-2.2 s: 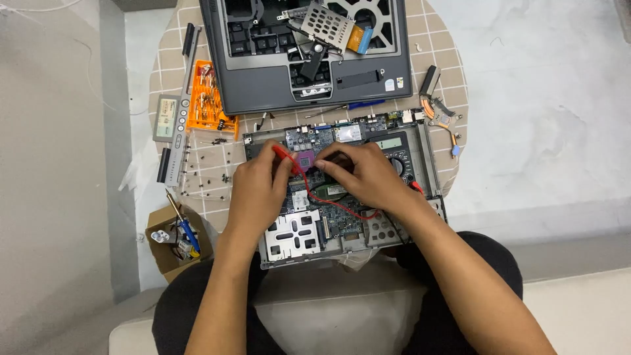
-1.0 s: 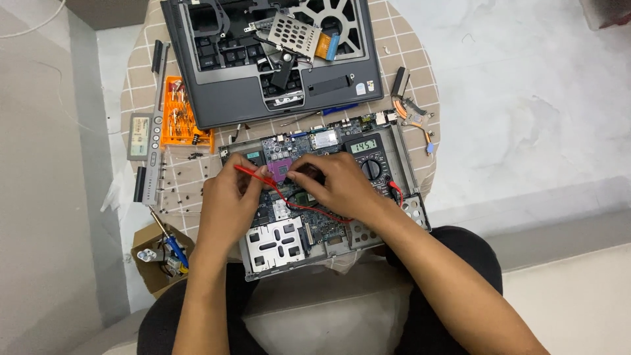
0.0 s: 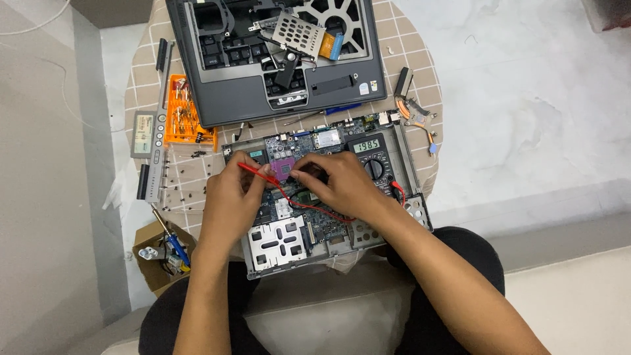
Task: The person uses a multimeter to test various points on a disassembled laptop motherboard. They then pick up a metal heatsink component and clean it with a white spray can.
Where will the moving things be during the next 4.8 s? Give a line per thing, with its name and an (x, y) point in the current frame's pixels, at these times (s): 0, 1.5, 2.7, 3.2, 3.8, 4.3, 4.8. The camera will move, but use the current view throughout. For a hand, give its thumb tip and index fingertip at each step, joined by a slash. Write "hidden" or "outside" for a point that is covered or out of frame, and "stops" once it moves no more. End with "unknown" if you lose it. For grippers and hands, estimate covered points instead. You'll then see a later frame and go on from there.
red multimeter probe: (259, 175) (259, 174) (259, 174) (266, 174) (271, 174) stops
left hand: (265, 170)/(261, 174) (267, 169)/(262, 174) (267, 170)/(264, 175) (273, 171)/(269, 177) (279, 170)/(274, 176) stops
right hand: (296, 177)/(291, 175) (298, 177)/(292, 176) (298, 177)/(292, 175) (303, 169)/(299, 169) stops

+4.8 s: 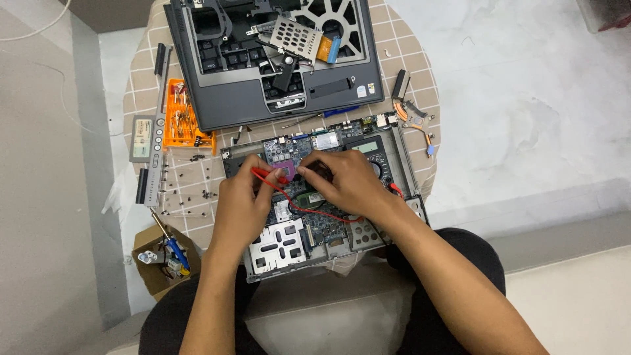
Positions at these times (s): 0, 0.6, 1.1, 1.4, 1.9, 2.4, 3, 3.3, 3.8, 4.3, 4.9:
red multimeter probe: (270, 176) (270, 176) (271, 176) (268, 167) (284, 156) (283, 152) (270, 156) (266, 155) (281, 153) (292, 162) (297, 155)
black multimeter probe: (318, 171) (319, 171) (319, 171) (332, 149) (339, 140) (339, 138) (320, 162) (307, 171) (350, 134) (342, 157) (341, 152)
left hand: (278, 174)/(274, 178) (277, 175)/(274, 177) (279, 174)/(275, 179) (273, 160)/(272, 165) (287, 150)/(286, 148) (284, 146)/(282, 139) (272, 150)/(272, 147) (268, 150)/(267, 145) (287, 152)/(285, 150) (304, 160)/(301, 155) (304, 153)/(302, 149)
right hand: (302, 167)/(298, 168) (303, 169)/(298, 169) (303, 167)/(298, 169) (326, 148)/(321, 148) (336, 135)/(329, 132) (334, 136)/(329, 135) (310, 159)/(303, 153) (298, 166)/(294, 159) (343, 131)/(339, 127) (336, 159)/(328, 149) (334, 151)/(325, 142)

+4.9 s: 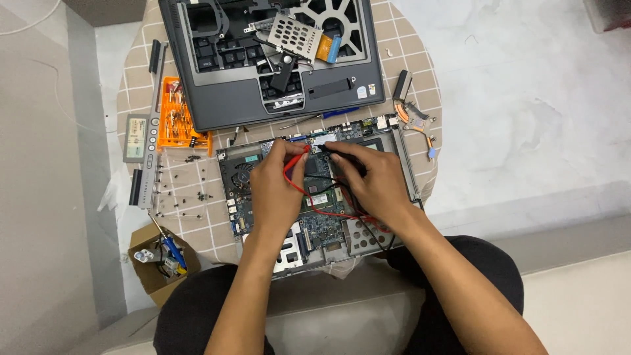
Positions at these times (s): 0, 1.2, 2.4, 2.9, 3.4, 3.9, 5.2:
red multimeter probe: (296, 159) (298, 157) (297, 158) (297, 159) (297, 159) (296, 159) (321, 138)
black multimeter probe: (342, 156) (338, 158) (310, 174) (310, 176) (309, 176) (344, 152) (391, 118)
left hand: (304, 157)/(302, 152) (305, 156)/(302, 153) (305, 159)/(303, 155) (304, 160)/(304, 154) (303, 160)/(304, 155) (306, 156)/(303, 153) (337, 138)/(331, 134)
right hand: (335, 155)/(325, 145) (327, 155)/(319, 147) (317, 173)/(311, 163) (317, 174)/(313, 165) (317, 177)/(312, 166) (335, 151)/(326, 142) (387, 112)/(382, 115)

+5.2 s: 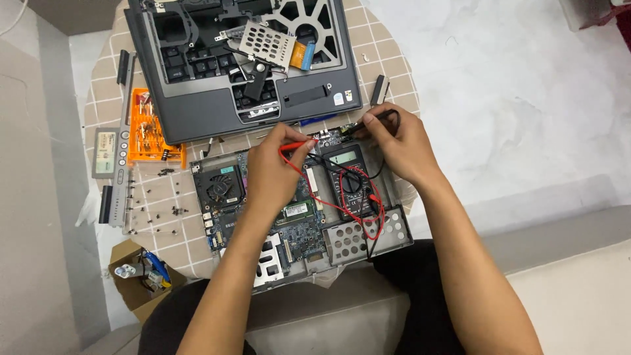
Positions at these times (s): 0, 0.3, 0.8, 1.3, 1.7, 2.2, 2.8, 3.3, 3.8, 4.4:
red multimeter probe: (297, 145) (310, 145) (313, 143) (317, 146) (315, 146) (315, 146) (314, 146) (315, 146) (305, 142) (274, 153)
black multimeter probe: (367, 122) (364, 126) (359, 124) (361, 122) (361, 122) (361, 121) (361, 121) (361, 121) (374, 112) (353, 122)
left hand: (313, 145)/(307, 141) (325, 144)/(319, 140) (326, 144)/(320, 140) (329, 146)/(321, 141) (327, 145)/(321, 142) (326, 146)/(321, 142) (326, 146)/(321, 142) (326, 147)/(320, 143) (317, 142)/(311, 138) (286, 151)/(290, 146)
right hand: (363, 116)/(358, 120) (357, 120)/(353, 119) (356, 121)/(352, 120) (357, 120)/(353, 119) (356, 120)/(352, 119) (354, 121)/(351, 119) (354, 121)/(352, 118) (355, 121)/(353, 118) (378, 105)/(368, 108) (349, 117)/(346, 116)

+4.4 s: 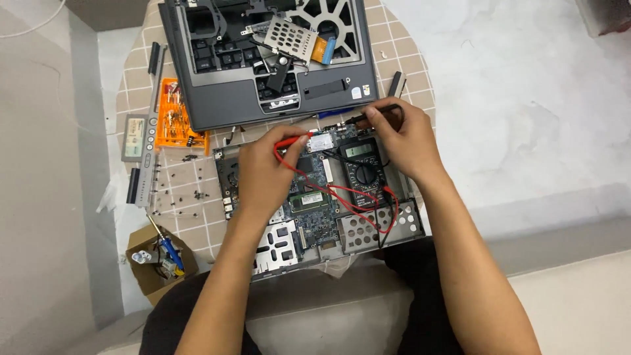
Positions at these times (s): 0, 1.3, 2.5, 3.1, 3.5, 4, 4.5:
red multimeter probe: (293, 141) (306, 131) (292, 134) stops
black multimeter probe: (369, 114) (356, 119) (342, 119) (341, 121) (341, 117) stops
right hand: (366, 109)/(362, 109) (353, 118)/(349, 116) (341, 117)/(337, 116) (337, 119)/(333, 117) (338, 114)/(335, 112) stops

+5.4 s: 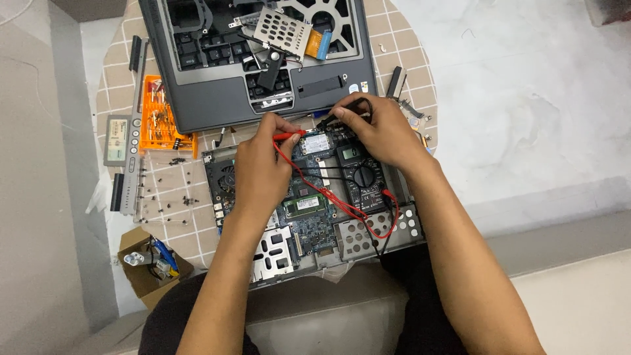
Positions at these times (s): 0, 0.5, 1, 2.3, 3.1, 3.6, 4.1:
red multimeter probe: (288, 136) (288, 136) (287, 136) (251, 329) outside (285, 279) (282, 271)
black multimeter probe: (339, 114) (339, 115) (338, 114) (432, 293) (426, 313) (356, 259) (353, 252)
left hand: (297, 138)/(294, 133) (295, 139)/(293, 134) (295, 138)/(293, 134) (258, 327)/(267, 313) (299, 353)/(308, 352) (296, 276)/(292, 275) (293, 266)/(290, 267)
right hand: (335, 111)/(333, 108) (335, 111)/(333, 109) (336, 111)/(333, 108) (459, 318)/(426, 274) (405, 313)/(408, 304) (346, 262)/(344, 255) (343, 256)/(341, 249)

